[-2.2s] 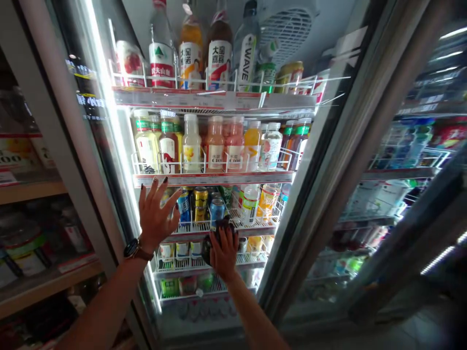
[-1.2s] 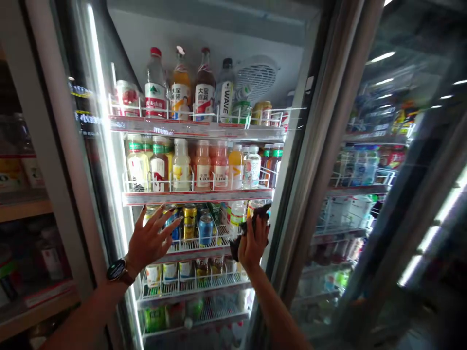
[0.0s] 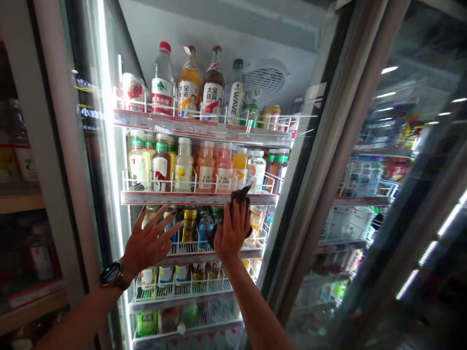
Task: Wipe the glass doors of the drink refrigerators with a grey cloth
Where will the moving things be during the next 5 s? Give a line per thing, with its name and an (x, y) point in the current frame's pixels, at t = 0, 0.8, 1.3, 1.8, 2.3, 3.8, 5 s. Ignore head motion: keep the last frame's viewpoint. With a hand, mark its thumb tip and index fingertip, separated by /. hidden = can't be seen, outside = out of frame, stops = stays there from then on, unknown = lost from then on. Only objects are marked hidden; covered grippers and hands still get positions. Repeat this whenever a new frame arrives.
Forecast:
dark grey cloth: (235, 214) (199, 223) (214, 175) (190, 257) (172, 245) (191, 221) (242, 154)
left hand: (169, 235)/(182, 224) (166, 233)/(176, 223) (165, 235)/(177, 223) (173, 251)/(175, 229) (189, 268)/(186, 240) (202, 249)/(218, 234) (251, 185)/(269, 163)
right hand: (222, 225)/(226, 206) (190, 239)/(186, 220) (203, 189)/(204, 163) (184, 261)/(181, 244) (182, 275)/(187, 247) (252, 203)/(256, 183) (271, 204)/(282, 183)

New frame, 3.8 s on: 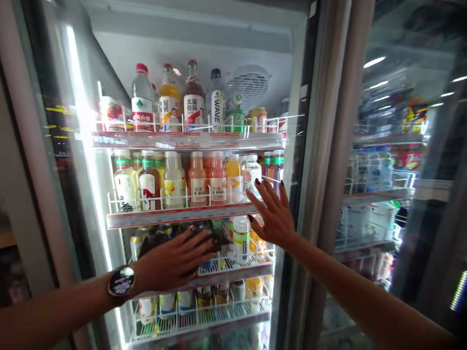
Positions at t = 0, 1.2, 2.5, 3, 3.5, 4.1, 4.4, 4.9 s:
dark grey cloth: (182, 243) (228, 164) (202, 219) (185, 275) (146, 158) (150, 241) (151, 210) (176, 193)
left hand: (196, 275)/(213, 256) (243, 196)/(257, 170) (195, 249)/(217, 239) (187, 305)/(206, 288) (155, 185)/(170, 161) (137, 261)/(163, 261) (155, 235)/(168, 211) (184, 226)/(199, 202)
right hand: (248, 216)/(247, 193) (270, 214)/(277, 190) (270, 215)/(277, 192) (271, 215)/(277, 193) stops

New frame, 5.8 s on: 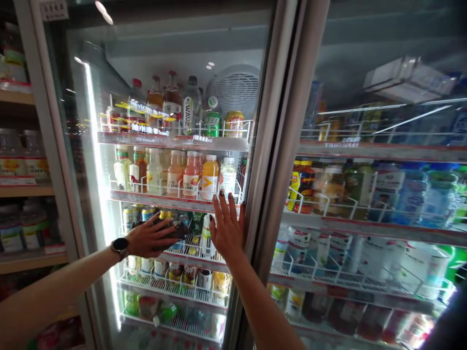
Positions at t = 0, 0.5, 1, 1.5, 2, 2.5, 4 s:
dark grey cloth: (169, 230) (167, 298) outside outside outside outside outside
glass refrigerator door: (171, 202) (171, 202) (165, 204) (172, 226) hidden hidden outside
left hand: (164, 252)/(178, 243) (167, 277)/(183, 258) (255, 267)/(246, 256) outside unknown
right hand: (213, 218)/(213, 198) (190, 298)/(207, 264) outside outside outside outside outside

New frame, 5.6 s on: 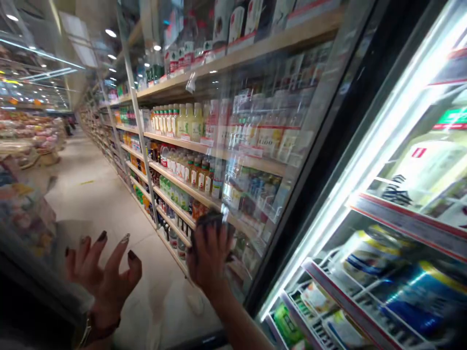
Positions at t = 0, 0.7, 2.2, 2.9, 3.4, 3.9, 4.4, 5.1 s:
dark grey cloth: (213, 233) (226, 259) (123, 241) (144, 227) (100, 73) (236, 181) (212, 262) (198, 239)
glass refrigerator door: hidden (164, 180) (169, 171) (175, 157) (180, 167) (180, 174) (184, 179) (175, 178)
right hand: (197, 251)/(201, 232) (216, 265)/(213, 249) (98, 295)/(82, 253) (255, 234)/(275, 214) (254, 233)/(271, 214) (267, 239)/(288, 218) (268, 247)/(285, 221) (256, 240)/(268, 220)

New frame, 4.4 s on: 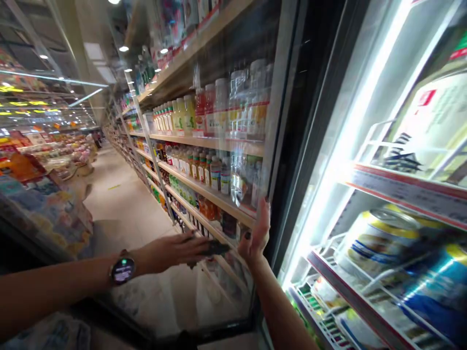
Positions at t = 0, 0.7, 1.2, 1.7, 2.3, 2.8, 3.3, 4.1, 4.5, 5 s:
dark grey cloth: (201, 249) (178, 227) (146, 248) (78, 219) (99, 194) (74, 129) (222, 192) (164, 208) (168, 199) (190, 184)
glass refrigerator door: (157, 170) (154, 171) (160, 161) (161, 150) (154, 144) (137, 146) (142, 152) (156, 156) (179, 152) (193, 144)
left hand: (182, 254)/(205, 256) (151, 232)/(177, 233) (141, 254)/(155, 247) (99, 232)/(79, 219) (124, 205)/(96, 182) (111, 160)/(91, 119) (192, 214)/(216, 204) (151, 226)/(176, 213) (168, 209)/(175, 202) (184, 193)/(187, 187)
right hand: (247, 232)/(265, 205) (238, 226)/(248, 204) (238, 223)/(247, 204) (239, 222)/(248, 206) (240, 222)/(246, 208) (235, 222)/(246, 206) (243, 222)/(252, 207) (245, 222)/(254, 208) (235, 215)/(242, 203) (208, 209)/(214, 196)

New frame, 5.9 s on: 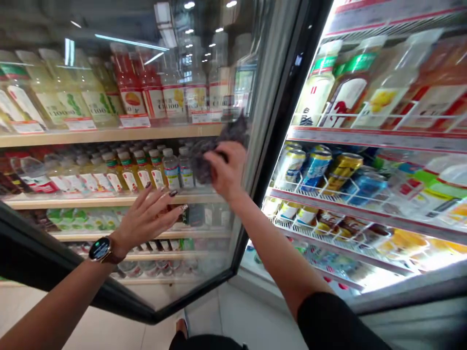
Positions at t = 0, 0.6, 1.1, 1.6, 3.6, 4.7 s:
dark grey cloth: (219, 152) (237, 167) (216, 184) (194, 171) outside (227, 220)
glass refrigerator door: (142, 160) (148, 162) (147, 154) (110, 124) (83, 120) (164, 155)
left hand: (170, 214)/(181, 212) (167, 245)/(181, 239) (171, 223)/(186, 209) (135, 211)/(143, 188) (94, 216)/(82, 200) (150, 226)/(163, 214)
right hand: (208, 165)/(201, 157) (228, 172)/(235, 159) (206, 205)/(203, 200) (185, 188)/(189, 180) (214, 10)/outside (228, 218)/(245, 206)

